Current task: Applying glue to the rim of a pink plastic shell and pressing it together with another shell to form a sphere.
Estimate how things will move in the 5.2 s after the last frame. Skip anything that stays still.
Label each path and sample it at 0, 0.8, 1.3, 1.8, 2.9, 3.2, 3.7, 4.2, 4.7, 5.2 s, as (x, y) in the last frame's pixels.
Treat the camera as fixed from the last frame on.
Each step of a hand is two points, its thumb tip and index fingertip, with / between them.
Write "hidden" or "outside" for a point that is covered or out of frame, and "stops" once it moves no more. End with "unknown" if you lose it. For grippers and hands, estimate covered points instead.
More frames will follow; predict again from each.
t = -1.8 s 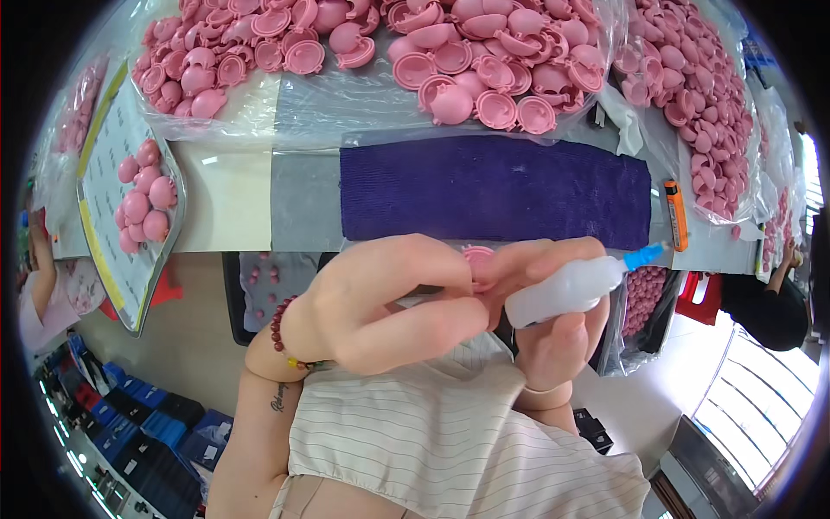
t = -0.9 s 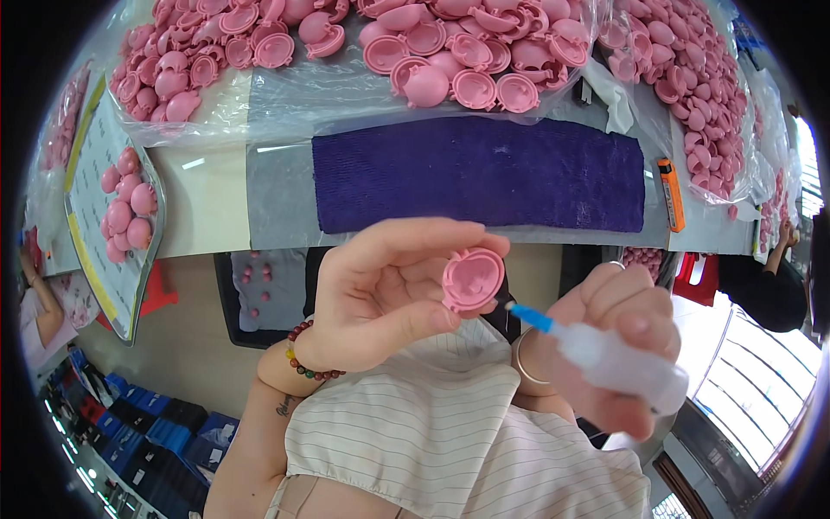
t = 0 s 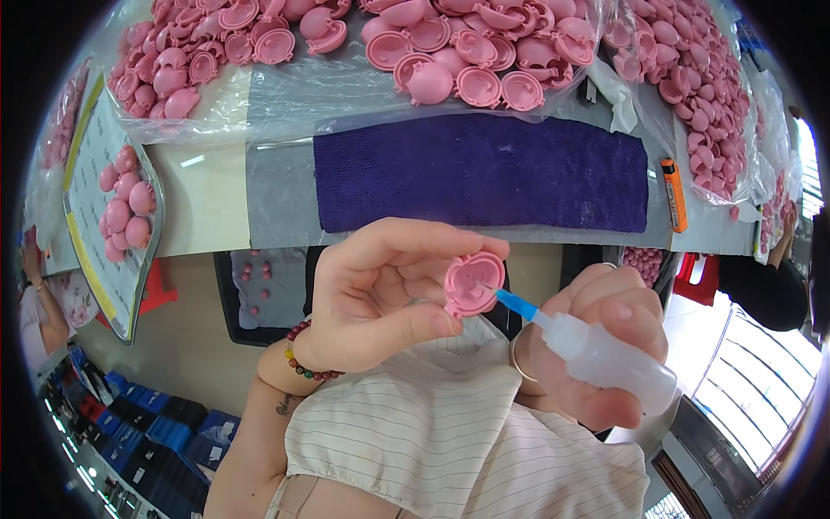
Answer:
glue bottle with blue nozzle: (607, 361) (717, 242) (712, 214) (712, 214) (712, 214) (712, 214) (712, 214) (712, 214) (715, 234) (660, 205)
pink plastic shell with rim: (473, 284) (448, 304) (447, 293) (452, 310) (464, 271) (466, 274) (454, 267) (460, 287) (435, 294) (173, 191)
pink plastic dome shell: hidden hidden hidden hidden (486, 274) (493, 275) (474, 263) (473, 292) (435, 294) (173, 191)
left hand: (453, 332)/(469, 241) (413, 338)/(462, 253) (406, 353)/(454, 243) (433, 363)/(453, 267) (460, 302)/(469, 231) (461, 305)/(475, 233) (480, 337)/(465, 215) (472, 330)/(467, 260) (409, 363)/(466, 252) (195, 196)/(163, 165)
right hand: (598, 449)/(602, 309) (732, 250)/(745, 236) (727, 225)/(745, 244) (667, 125)/(668, 103) (491, 279)/(503, 248) (486, 282)/(507, 254) (500, 289)/(516, 288) (726, 253)/(736, 255) (723, 228)/(720, 206) (663, 203)/(653, 170)

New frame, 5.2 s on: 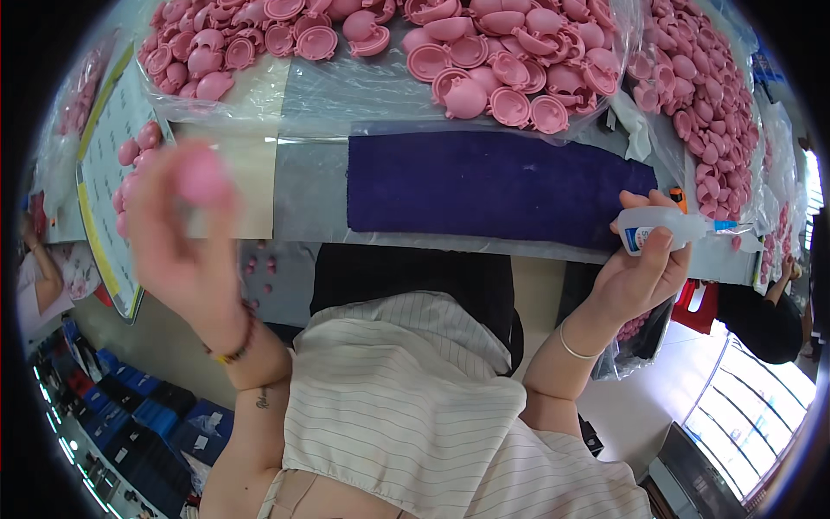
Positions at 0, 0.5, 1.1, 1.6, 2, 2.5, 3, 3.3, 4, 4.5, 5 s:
glue bottle with blue nozzle: (664, 228) (655, 230) (637, 333) (577, 324) (576, 310) (751, 235) (676, 280) (610, 289) (661, 316) (601, 376) (602, 364)
pink plastic dome shell: hidden (211, 89) (407, 222) (505, 266) (485, 268) (596, 196) (674, 141) stops
pink plastic shell with rim: hidden hidden hidden hidden hidden hidden hidden (513, 263) (492, 282) stops
left hand: (223, 185)/(190, 150) (224, 87)/(207, 76) (379, 202)/(420, 195) (488, 283)/(517, 251) (470, 283)/(482, 233) (358, 85)/(349, 34) (347, 106)/(341, 94) (477, 288)/(503, 271) (472, 321)/(497, 229) (466, 320)/(490, 232) (476, 324)/(482, 225)
right hand: (668, 227)/(660, 195) (657, 228)/(651, 197) (632, 399)/(621, 293) (586, 368)/(570, 275) (588, 362)/(542, 261) (766, 243)/(752, 197) (691, 302)/(666, 240) (635, 314)/(577, 251) (662, 348)/(664, 251) (585, 463)/(588, 324) (589, 449)/(591, 315)

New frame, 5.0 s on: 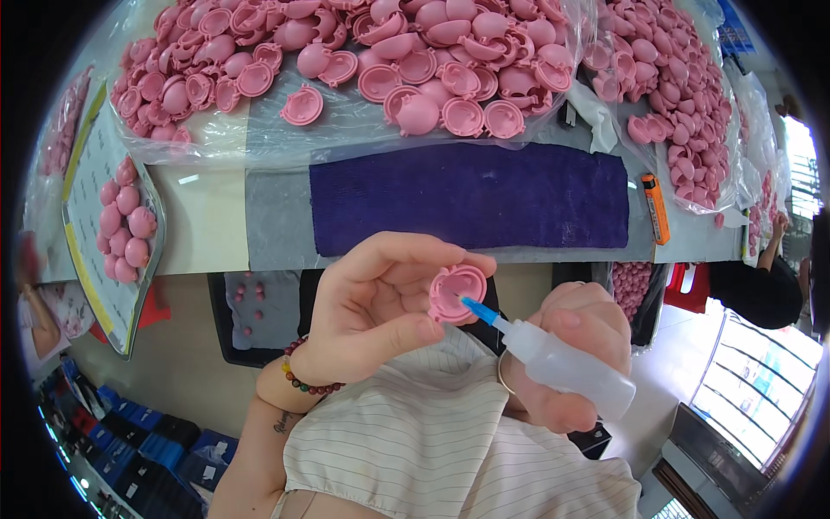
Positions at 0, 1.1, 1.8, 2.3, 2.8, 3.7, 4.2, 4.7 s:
glue bottle with blue nozzle: (568, 368) (699, 250) (702, 231) (702, 231) (702, 231) (702, 231) (700, 243) (611, 212)
pink plastic dome shell: (641, 128) (641, 128) (644, 131) (559, 186) (471, 289) (451, 309) (400, 301) (410, 312)
pink plastic shell with rim: (458, 293) (443, 305) (444, 312) (438, 292) (447, 289) (439, 305) (400, 296) (412, 309)
left hand: (445, 336)/(446, 238) (408, 322)/(454, 245) (429, 365)/(438, 270) (423, 345)/(429, 245) (447, 325)/(446, 249) (454, 356)/(452, 267) (374, 354)/(415, 247) (425, 371)/(413, 274)
right hand: (572, 451)/(561, 317) (716, 258)/(727, 247) (659, 167)/(671, 144) (575, 203)/(576, 173) (487, 294)/(489, 248) (692, 258)/(712, 264) (708, 237)/(711, 221) (620, 211)/(607, 177)

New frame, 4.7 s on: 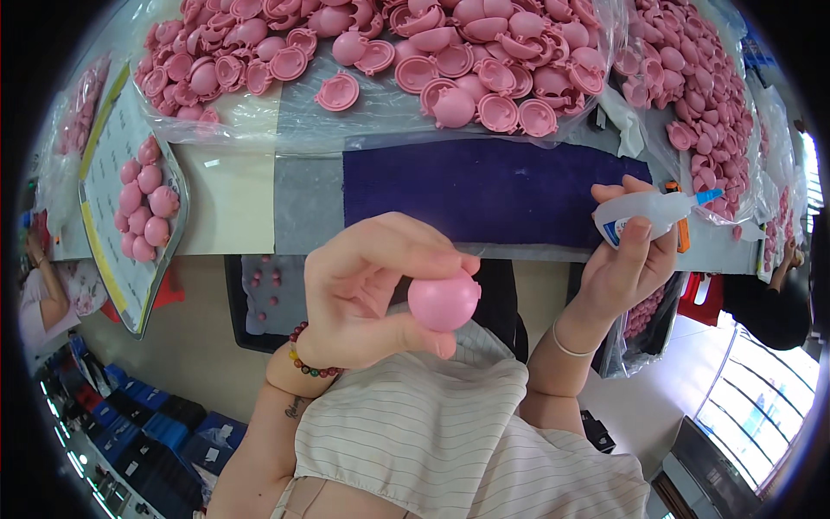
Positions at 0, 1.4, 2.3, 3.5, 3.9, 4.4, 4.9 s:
glue bottle with blue nozzle: (642, 215) (647, 249) (620, 282) (603, 356) (590, 347) (712, 258) (706, 228)
pink plastic shell with rim: (337, 92) (360, 140) (485, 284) (483, 282) (468, 281) (448, 297) (487, 292)
left hand: (452, 361)/(448, 264) (362, 152)/(367, 107) (465, 320)/(482, 239) (460, 325)/(475, 235) (458, 320)/(462, 248) (414, 321)/(458, 249) (470, 334)/(484, 256)
right hand: (645, 216)/(633, 182) (647, 264)/(633, 210) (631, 311)/(613, 227) (603, 443)/(594, 297) (603, 432)/(589, 288) (728, 264)/(741, 249) (723, 241)/(746, 263)

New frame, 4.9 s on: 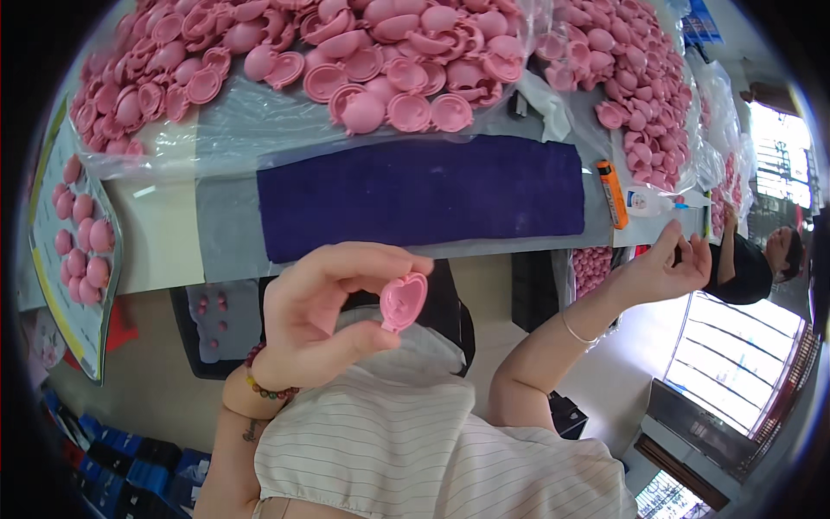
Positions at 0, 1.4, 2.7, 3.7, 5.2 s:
glue bottle with blue nozzle: (647, 202) (647, 202) (647, 202) (571, 202) (582, 216)
pink plastic shell with rim: (403, 301) (403, 284) (398, 301) (340, 331) hidden
pink plastic dome shell: (611, 114) (423, 287) (407, 304) (323, 339) hidden
left hand: (400, 343)/(402, 261) (405, 316)/(404, 244) (415, 346)/(405, 270) (357, 392)/(357, 301) (143, 151)/(136, 142)
right hand: (669, 212)/(697, 231) (429, 296)/(439, 256) (637, 254)/(654, 253) (566, 202)/(563, 168) (587, 221)/(574, 179)

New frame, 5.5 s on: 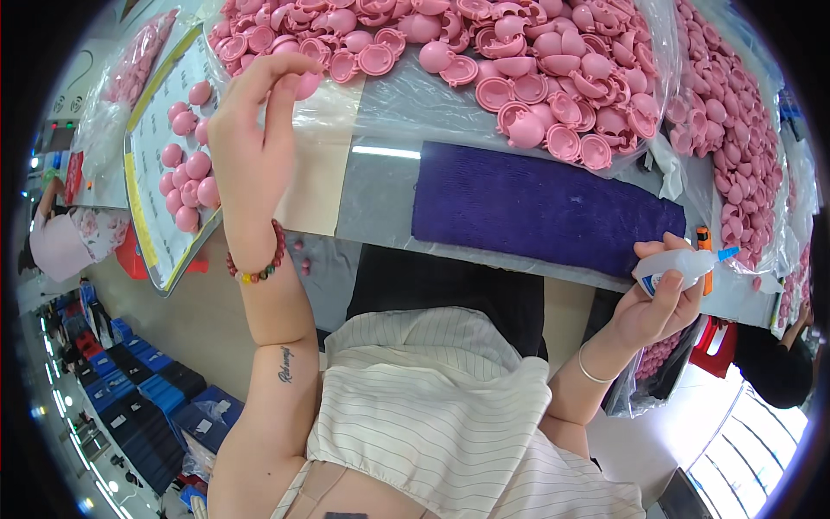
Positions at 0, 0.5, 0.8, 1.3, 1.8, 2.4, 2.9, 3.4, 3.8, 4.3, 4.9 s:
glue bottle with blue nozzle: (674, 269) (618, 308) (608, 316) (617, 308) (670, 338) (630, 370) (639, 355) (632, 342) (729, 289) (739, 276) (739, 276)
pink plastic shell with rim: (303, 82) (553, 297) (534, 297) (534, 287) (534, 295) (535, 296) (533, 297) (525, 290) (513, 306) (513, 291) (504, 289)
left hand: (298, 76)/(309, 67) (503, 277)/(533, 272) (517, 305)/(542, 265) (519, 322)/(546, 247) (508, 330)/(533, 250) (508, 332)/(537, 256) (507, 334)/(532, 259) (511, 320)/(526, 260) (479, 321)/(523, 259) (501, 334)/(508, 254) (491, 332)/(499, 248)
right hand: (679, 273)/(675, 234) (636, 343)/(586, 285) (601, 353)/(585, 284) (597, 349)/(588, 268) (660, 427)/(690, 305) (602, 451)/(614, 337) (631, 456)/(636, 318) (624, 443)/(630, 308) (738, 288)/(754, 289) (741, 288)/(758, 307) (707, 200)/(707, 186)

